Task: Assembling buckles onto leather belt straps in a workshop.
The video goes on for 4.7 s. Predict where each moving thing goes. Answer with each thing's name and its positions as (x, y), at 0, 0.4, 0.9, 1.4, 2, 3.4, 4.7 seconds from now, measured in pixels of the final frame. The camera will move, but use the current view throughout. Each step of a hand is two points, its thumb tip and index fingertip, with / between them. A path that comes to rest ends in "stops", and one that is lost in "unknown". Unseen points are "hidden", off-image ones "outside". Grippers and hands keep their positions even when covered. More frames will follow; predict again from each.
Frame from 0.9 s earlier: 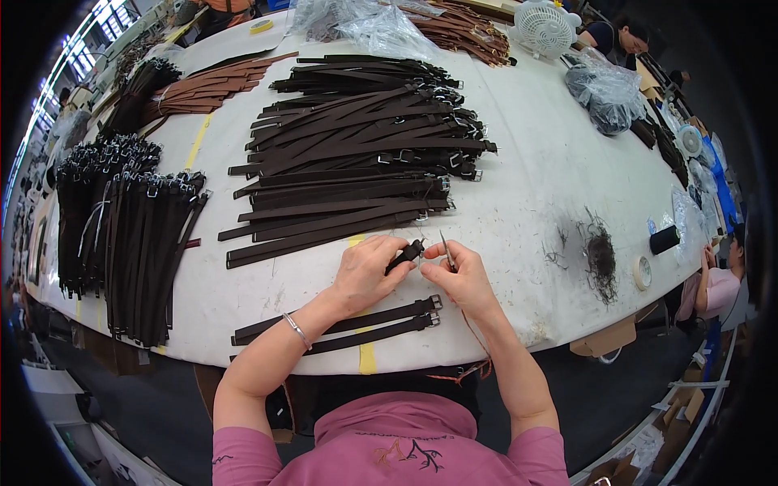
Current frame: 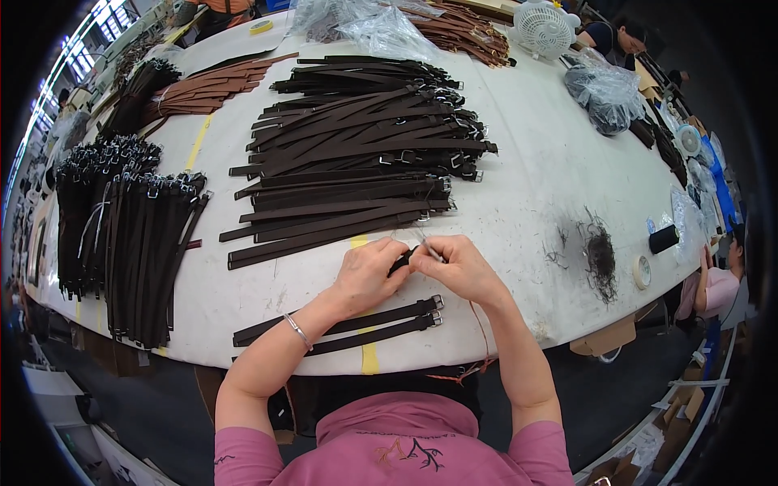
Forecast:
small metal thread snips: (433, 252) (445, 251) (454, 241) (427, 260) (442, 262) (419, 262) (410, 265)
left hand: (410, 268)/(403, 255) (411, 265)/(409, 242) (411, 272)/(405, 258) (404, 277)/(397, 264) (405, 269)/(404, 265) (395, 247)/(390, 254) (389, 263)/(386, 259)
right hand: (420, 255)/(427, 267) (430, 243)/(434, 261) (435, 250)/(441, 241) (426, 264)/(427, 260) (424, 269)/(433, 260) (436, 276)/(431, 268) (412, 277)/(425, 274)

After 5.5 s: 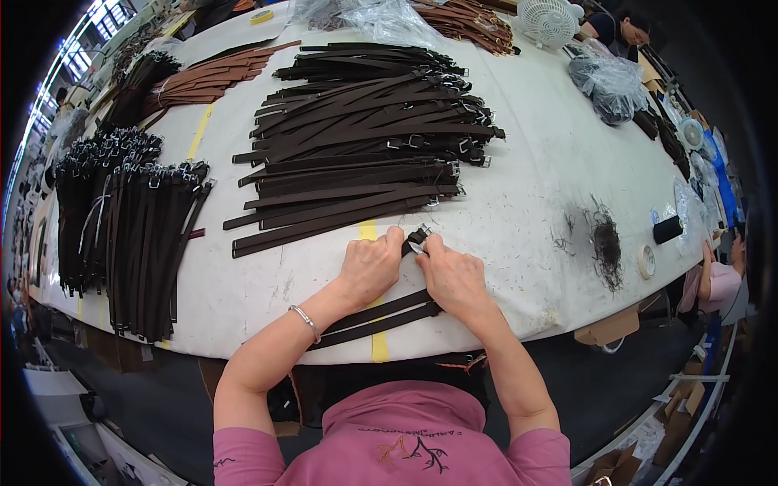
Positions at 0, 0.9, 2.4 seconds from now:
dark brown leather strap with metal buckle: (411, 241) (405, 248) (415, 261)
small metal thread snips: (419, 250) (438, 245) (445, 258)
left hand: (390, 251)/(391, 244) (391, 235)/(389, 233) (390, 278)/(388, 271)
right hand: (421, 260)/(434, 255) (428, 259)/(438, 237) (441, 264)/(438, 251)

